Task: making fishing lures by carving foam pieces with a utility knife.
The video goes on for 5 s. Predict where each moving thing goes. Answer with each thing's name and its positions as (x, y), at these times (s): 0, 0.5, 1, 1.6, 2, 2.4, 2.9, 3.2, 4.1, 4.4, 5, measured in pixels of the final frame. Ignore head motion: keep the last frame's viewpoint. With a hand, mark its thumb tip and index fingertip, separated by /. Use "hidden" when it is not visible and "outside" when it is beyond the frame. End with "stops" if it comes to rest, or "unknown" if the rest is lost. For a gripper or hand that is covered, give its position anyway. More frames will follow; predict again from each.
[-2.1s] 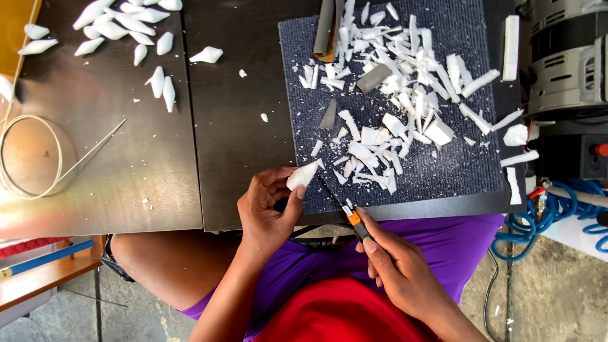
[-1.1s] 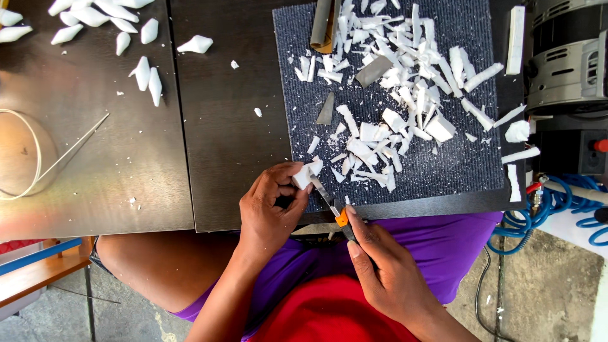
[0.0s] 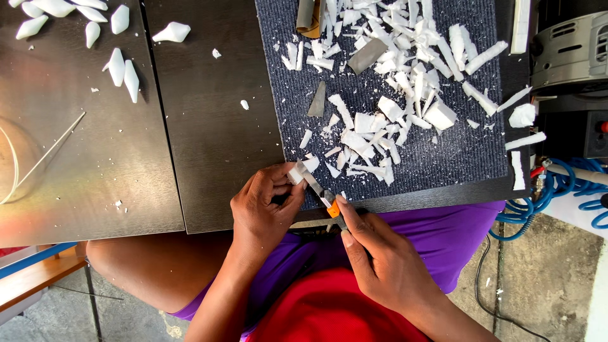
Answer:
orange and black utility knife: (335, 211) (335, 209) (338, 208) (332, 188) (349, 214) (335, 215) (325, 200) (328, 203) (332, 198) (339, 203) (358, 196)
left hand: (301, 182)/(291, 168) (301, 182)/(290, 168) (302, 181)/(290, 167) (303, 182)/(290, 166) (296, 182)/(293, 171) (301, 184)/(290, 166) (300, 181)/(290, 166) (300, 179)/(291, 166) (299, 178)/(291, 164) (298, 178)/(290, 164) (296, 181)/(285, 181)
right hand: (346, 239)/(339, 199) (346, 240)/(340, 198) (348, 238)/(342, 196) (340, 218)/(335, 175) (358, 245)/(354, 199) (344, 247)/(340, 203) (333, 232)/(330, 188) (336, 232)/(333, 190) (339, 229)/(338, 185) (349, 233)/(345, 191) (369, 224)/(362, 183)

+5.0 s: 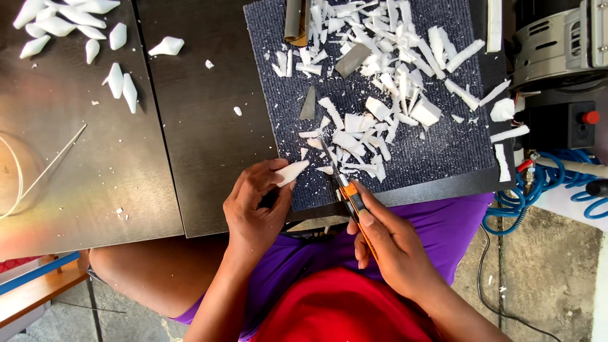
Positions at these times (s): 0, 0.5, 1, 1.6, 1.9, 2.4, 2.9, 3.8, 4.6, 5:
orange and black utility knife: (351, 194) (328, 213) (322, 204) (329, 208) (327, 197) (340, 190) (327, 215) (325, 204) (333, 200) (344, 207)
left hand: (290, 181)/(280, 182) (291, 182)/(285, 180) (292, 181)/(287, 177) (294, 182)/(287, 180) (293, 181)/(287, 177) (291, 182)/(283, 174) (291, 183)/(283, 174) (296, 184)/(286, 176) (294, 182)/(284, 175) (298, 190)/(292, 187)
right hand: (363, 219)/(355, 182) (340, 241)/(333, 202) (331, 235)/(328, 192) (339, 238)/(335, 196) (337, 228)/(332, 184) (350, 216)/(345, 178) (338, 245)/(332, 202) (334, 234)/(329, 193) (342, 230)/(337, 188) (354, 234)/(348, 195)

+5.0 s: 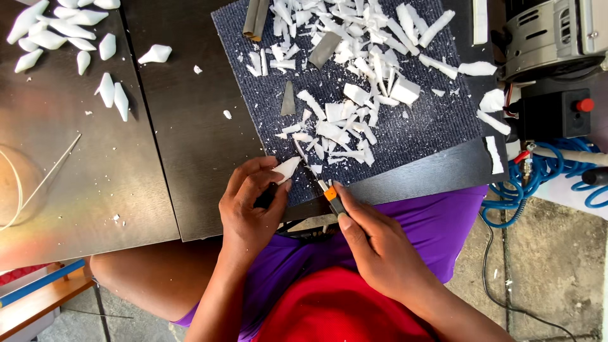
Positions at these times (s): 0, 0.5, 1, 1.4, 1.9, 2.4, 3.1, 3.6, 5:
orange and black utility knife: (332, 195) (321, 211) (319, 212) (310, 201) (315, 198) (327, 204) (335, 201) (332, 212) (312, 202)
right hand: (343, 220)/(336, 184) (334, 240)/(327, 199) (331, 240)/(323, 199) (321, 229)/(315, 188) (327, 227)/(321, 186) (339, 232)/(331, 190) (348, 224)/(338, 190) (343, 239)/(337, 198) (323, 231)/(317, 188)

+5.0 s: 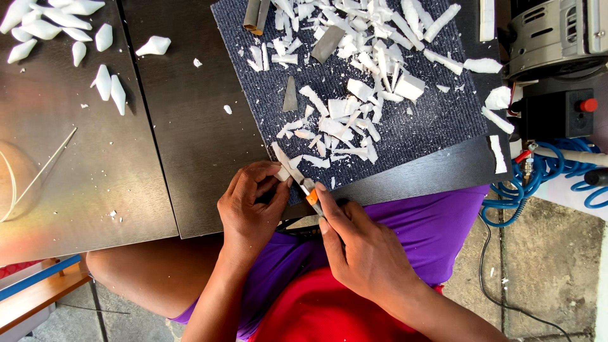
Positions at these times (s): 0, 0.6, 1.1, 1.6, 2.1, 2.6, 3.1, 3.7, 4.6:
white tapered foam piece: (286, 171) (286, 169) (288, 169) (287, 167) (278, 167) (282, 164) (293, 151) (293, 149) (275, 140)
orange and black utility knife: (313, 198) (323, 200) (326, 198) (340, 192) (355, 200) (357, 203) (367, 183) (370, 166) (363, 178)
left hand: (286, 180)/(277, 169) (285, 179)/(276, 169) (286, 179)/(277, 169) (287, 178)/(275, 164) (271, 173)/(272, 154) (262, 168)/(285, 143) (279, 171)/(288, 130) (277, 173)/(284, 119) (287, 175)/(262, 116)
right hand: (324, 226)/(319, 184) (334, 228)/(328, 187) (339, 227)/(332, 185) (353, 216)/(346, 176) (367, 213)/(353, 182) (372, 216)/(361, 177) (380, 200)/(373, 162) (383, 178)/(375, 138) (372, 199)/(369, 156)

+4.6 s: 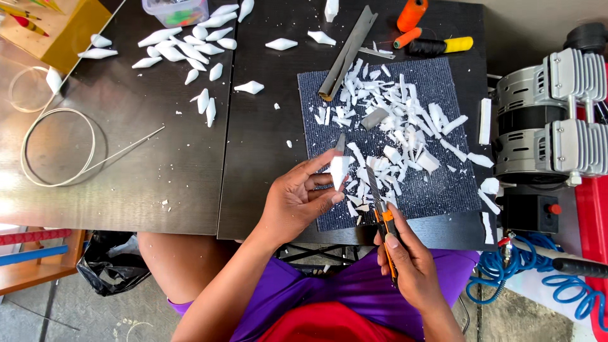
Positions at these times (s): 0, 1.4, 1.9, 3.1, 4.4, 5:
white tapered foam piece: (339, 171) (340, 174) (340, 186) (335, 196) stops
orange and black utility knife: (385, 221) (380, 229) (364, 237) (362, 228) (363, 219) (370, 219)
left hand: (340, 199)/(334, 152) (336, 184)/(329, 169) (339, 197)/(334, 182) (335, 207)/(327, 197) stops
right hand: (390, 240)/(391, 206) (385, 249)/(386, 213) (365, 262)/(371, 225) (365, 250)/(363, 219) (367, 242)/(363, 210) (373, 243)/(369, 211)

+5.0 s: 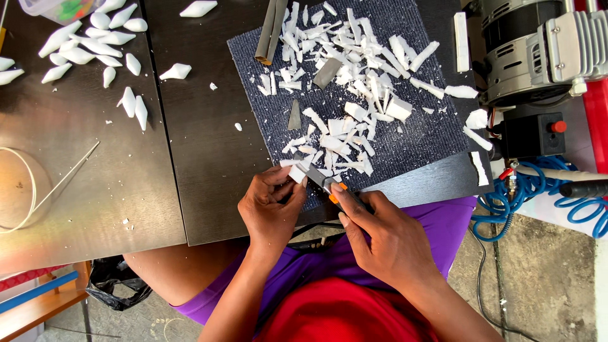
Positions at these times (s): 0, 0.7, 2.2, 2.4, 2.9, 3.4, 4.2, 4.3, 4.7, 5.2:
white tapered foam piece: (298, 172) (304, 174) (274, 169) (274, 165) (281, 165) (290, 152) (291, 147) stops
orange and black utility knife: (337, 193) (339, 186) (363, 209) (362, 210) (353, 214) (348, 179) (325, 177) (325, 177) (325, 181) (323, 186)
left hand: (302, 183)/(288, 174) (307, 185)/(292, 174) (265, 176)/(269, 151) (281, 180)/(270, 146) (283, 180)/(277, 151) (288, 167)/(288, 141) (294, 158)/(289, 145) (294, 160)/(287, 148) (291, 157)/(285, 148) (292, 160)/(290, 151)
right hand: (346, 218)/(334, 185) (346, 208)/(335, 179) (362, 216)/(351, 194) (363, 220)/(357, 187) (361, 225)/(348, 193) (351, 193)/(342, 155) (328, 190)/(318, 159) (327, 188)/(316, 158) (327, 191)/(317, 160) (325, 195)/(316, 167)

